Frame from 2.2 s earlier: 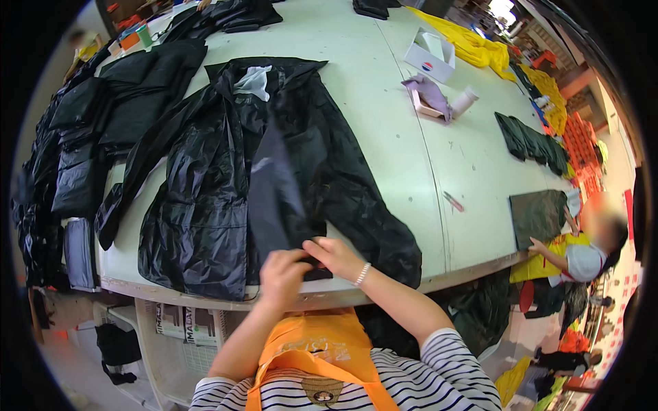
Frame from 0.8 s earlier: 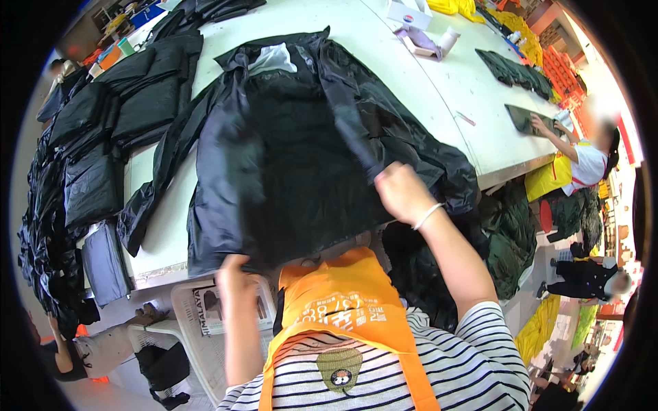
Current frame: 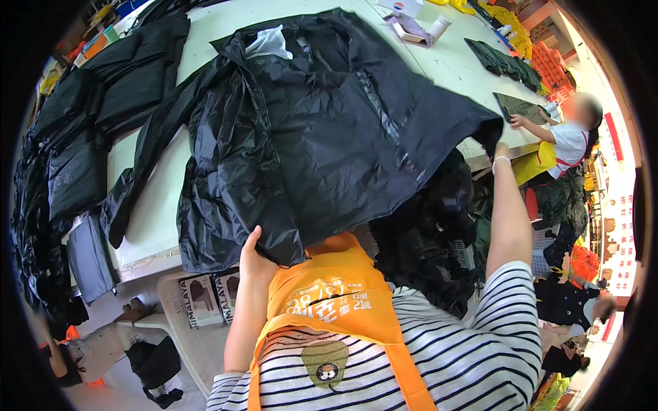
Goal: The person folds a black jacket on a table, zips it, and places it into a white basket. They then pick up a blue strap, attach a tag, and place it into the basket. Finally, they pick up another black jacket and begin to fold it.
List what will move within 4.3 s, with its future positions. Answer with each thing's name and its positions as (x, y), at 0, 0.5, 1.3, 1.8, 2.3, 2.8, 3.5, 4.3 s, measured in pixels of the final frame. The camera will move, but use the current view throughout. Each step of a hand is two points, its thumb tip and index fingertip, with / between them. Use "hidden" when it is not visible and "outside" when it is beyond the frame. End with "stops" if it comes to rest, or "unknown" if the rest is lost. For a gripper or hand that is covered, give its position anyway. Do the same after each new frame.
black jacket: (308, 139) (310, 141) (320, 151) (306, 155) (315, 149) (323, 151) (314, 143) (301, 138)
left hand: (258, 227)/(268, 218) (267, 221)/(281, 222) (321, 211)/(323, 211) (320, 209)/(325, 215) (342, 224)/(338, 231) (341, 222)/(336, 232) (352, 228)/(336, 244) (353, 220)/(343, 236)
right hand: (481, 141)/(485, 148) (337, 156)/(342, 155) (365, 210)/(368, 203) (345, 217)/(345, 204) (334, 200)/(336, 192) (361, 193)/(364, 188) (346, 120)/(347, 121) (318, 104)/(319, 107)

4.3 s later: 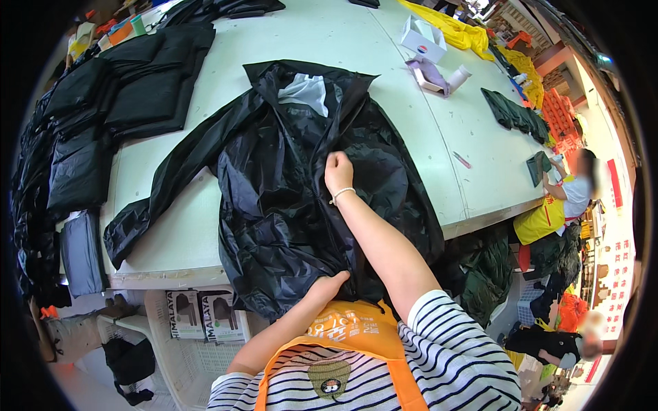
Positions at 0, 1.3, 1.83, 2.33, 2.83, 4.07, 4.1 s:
black jacket: (308, 185) (323, 201) (323, 207) (325, 207) (328, 213) (322, 213) (322, 212)
left hand: (348, 272)/(336, 284) (339, 258)/(334, 261) (337, 264)/(328, 264) (325, 264)/(322, 263) (330, 270)/(325, 274) (327, 287)/(323, 294) (325, 287)/(321, 294)
right hand: (330, 152)/(331, 155) (346, 270)/(353, 263) (347, 280)/(346, 285) (351, 276)/(348, 276) (344, 279)/(346, 282) (337, 284)/(338, 283) (336, 284)/(336, 283)

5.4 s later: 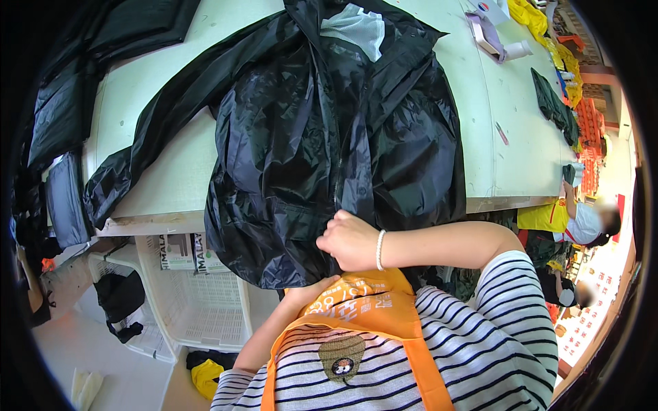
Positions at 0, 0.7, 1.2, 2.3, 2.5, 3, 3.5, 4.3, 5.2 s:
black jacket: (334, 149) (332, 149) (312, 134) (307, 90) (302, 87) (302, 93) (297, 102) (294, 105) (288, 84)
left hand: (337, 278)/(326, 254) (318, 268)/(299, 258) (307, 282)/(296, 278) (308, 3)/outside (291, 42)/(297, 30) (296, 66)/(296, 45) (282, 61)/(287, 39) (296, 44)/(273, 49) (298, 28)/(294, 37)
right hand: (338, 253)/(335, 251) (366, 45)/(370, 45) (375, 22)/(380, 24) (335, 12)/(351, 2) (307, 52)/(327, 43) (342, 49)/(347, 35) (307, 77)/(310, 68) (329, 42)/(338, 40) (302, 31)/(304, 30)

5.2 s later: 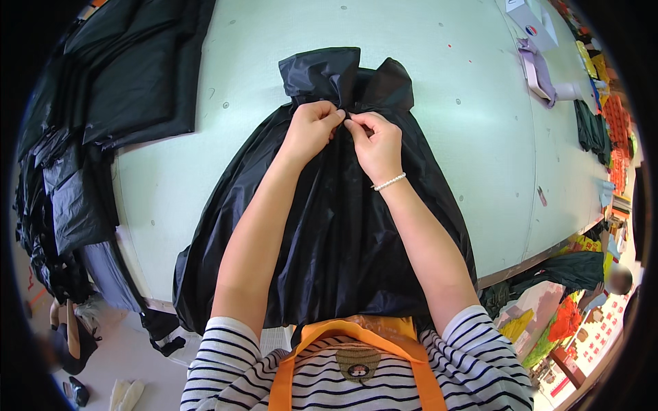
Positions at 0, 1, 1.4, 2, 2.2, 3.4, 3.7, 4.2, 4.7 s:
black jacket: (337, 200) (349, 209) (366, 180) (358, 175) (356, 178) (356, 205) (359, 215) (358, 230) (355, 221)
left hand: (342, 113)/(338, 127) (248, 250)/(220, 227) (255, 184)/(227, 163) (348, 151)/(336, 162) (349, 145)/(343, 163) (362, 260)/(347, 261) (358, 272)/(355, 276) (362, 273)/(357, 267) (350, 309)/(350, 306)
right hand: (348, 121)/(350, 118) (445, 210)/(467, 188) (461, 136)/(478, 117) (362, 162)/(361, 158) (356, 163)/(360, 156) (375, 269)/(374, 260) (372, 269)/(372, 266) (363, 270)/(369, 262) (354, 216)/(362, 203)

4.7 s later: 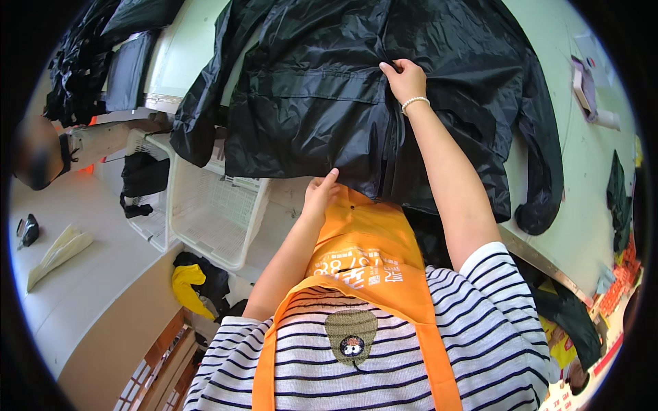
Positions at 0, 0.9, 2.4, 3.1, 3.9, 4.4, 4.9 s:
black jacket: (380, 72) (376, 106) (343, 66) (421, 84) (357, 313) (546, 167) (375, 74)
left hand: (334, 174)/(335, 181) (370, 195)/(372, 195) (259, 181)/(251, 179) (352, 162)/(346, 108) (143, 294)/(139, 274) (199, 238)/(204, 233) (303, 109)/(252, 83)
right hand: (381, 64)/(392, 65) (414, 202)/(419, 196) (546, 160)/(554, 155) (471, 115)/(461, 102) (526, 345)/(528, 343) unknown

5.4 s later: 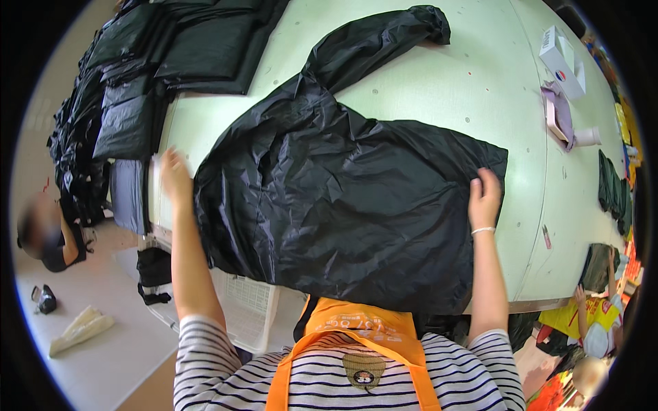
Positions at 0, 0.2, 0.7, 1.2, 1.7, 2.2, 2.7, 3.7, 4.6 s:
black jacket: (344, 200) (361, 198) (357, 171) (347, 192) (367, 174) (362, 178) (383, 184) (367, 198) (386, 147)
left hand: (177, 156)/(172, 147) (274, 92)/(255, 100) (243, 47)/(234, 56) (231, 237)/(209, 222) (276, 133)/(254, 115) (234, 193)/(224, 168) (252, 251)/(244, 254) (247, 260)/(255, 265) (180, 165)/(193, 158)
right hand: (476, 182)/(481, 169) (504, 161)/(512, 164) (532, 152)/(528, 159) (427, 260)/(449, 244) (486, 151)/(501, 140) (419, 198)/(434, 176) (515, 270)/(520, 272) (506, 299)/(515, 287) (555, 203)/(545, 200)

